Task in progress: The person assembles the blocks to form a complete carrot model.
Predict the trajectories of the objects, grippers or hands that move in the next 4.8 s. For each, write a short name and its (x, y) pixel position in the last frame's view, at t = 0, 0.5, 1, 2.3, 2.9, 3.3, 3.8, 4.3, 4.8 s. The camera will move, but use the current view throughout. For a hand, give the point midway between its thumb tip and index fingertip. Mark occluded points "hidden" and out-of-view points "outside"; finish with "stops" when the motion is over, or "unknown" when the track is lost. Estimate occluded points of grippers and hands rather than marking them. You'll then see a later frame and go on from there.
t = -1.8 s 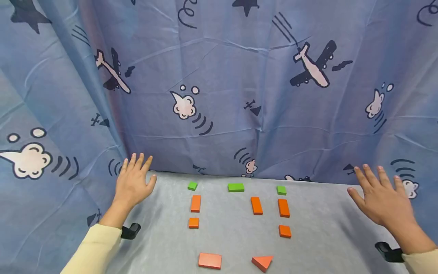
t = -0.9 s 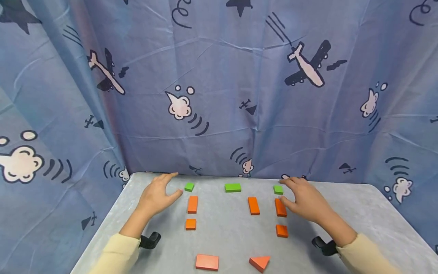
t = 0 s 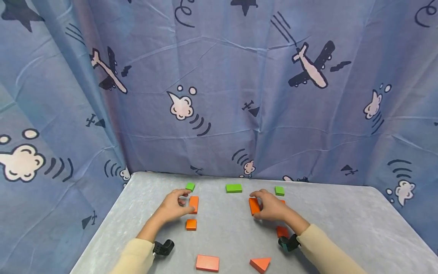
orange rectangular block: (194, 204) (194, 204) (194, 204) (218, 204) (227, 207) stops
orange rectangular block: (254, 206) (254, 207) (240, 207) (235, 208) stops
left hand: (201, 200) (202, 202) (202, 204) (226, 204) (235, 208) stops
right hand: (259, 206) (260, 207) (246, 208) (243, 208) (244, 208) (244, 208) (246, 204) (265, 202) (285, 209)

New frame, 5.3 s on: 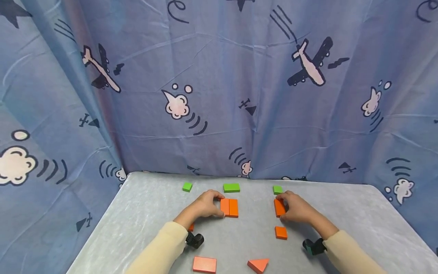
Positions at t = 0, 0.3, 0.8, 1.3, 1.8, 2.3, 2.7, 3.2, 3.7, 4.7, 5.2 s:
orange rectangular block: (279, 208) (276, 209) (250, 208) (242, 209) stops
right hand: (285, 209) (280, 211) (256, 209) (248, 211) (247, 211) (244, 193) (241, 187) (240, 187) (242, 194) stops

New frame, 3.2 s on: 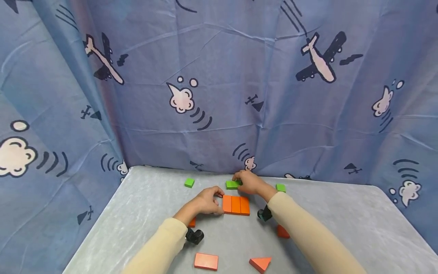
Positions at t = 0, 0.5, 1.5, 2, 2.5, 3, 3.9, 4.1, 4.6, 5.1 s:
small green square block: (281, 187) (281, 187) (281, 187) (281, 187) (281, 187) (280, 187) (280, 187) (280, 186) (264, 185) (250, 184)
right hand: (243, 185) (245, 192) (245, 192) (244, 191) (249, 188) (272, 185) (285, 188) (285, 188) (269, 187) (256, 186)

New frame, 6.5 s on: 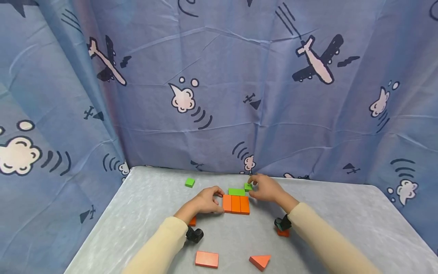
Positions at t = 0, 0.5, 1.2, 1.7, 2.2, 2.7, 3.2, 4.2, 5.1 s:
small green square block: (190, 182) (190, 182) (190, 182) (190, 183) (191, 183) (208, 182) (222, 184) stops
left hand: (232, 203) (232, 201) (207, 182) (199, 182) (201, 183) (218, 183) (232, 184) (234, 185) (225, 192)
right hand: (256, 189) (255, 204) (253, 206) stops

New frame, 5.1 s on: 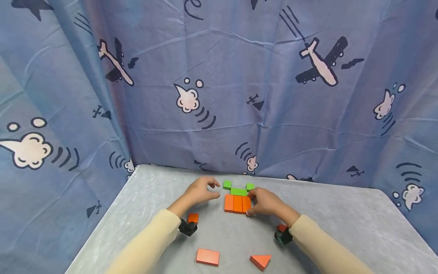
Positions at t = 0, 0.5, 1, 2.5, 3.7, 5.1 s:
small orange square block: (193, 218) (193, 218) (193, 218) (226, 215) (232, 216) (233, 216)
left hand: (227, 190) (214, 203) (203, 216) (233, 215) (238, 216) (233, 203)
right hand: (254, 206) (254, 206) (254, 205) (258, 205) (258, 206) (286, 228)

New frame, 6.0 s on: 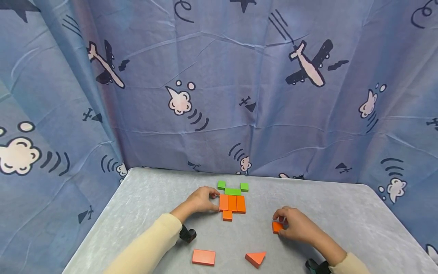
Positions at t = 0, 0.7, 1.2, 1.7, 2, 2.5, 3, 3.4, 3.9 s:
small orange square block: (278, 227) (278, 227) (258, 220) (241, 216) (239, 216) stops
left hand: (228, 203) (228, 203) (228, 203) (228, 202) (228, 202) (228, 203) (228, 202) (224, 202) (214, 226)
right hand: (283, 228) (283, 230) (264, 219) (248, 215) (245, 216) (244, 216) (244, 212) (249, 204) (250, 205)

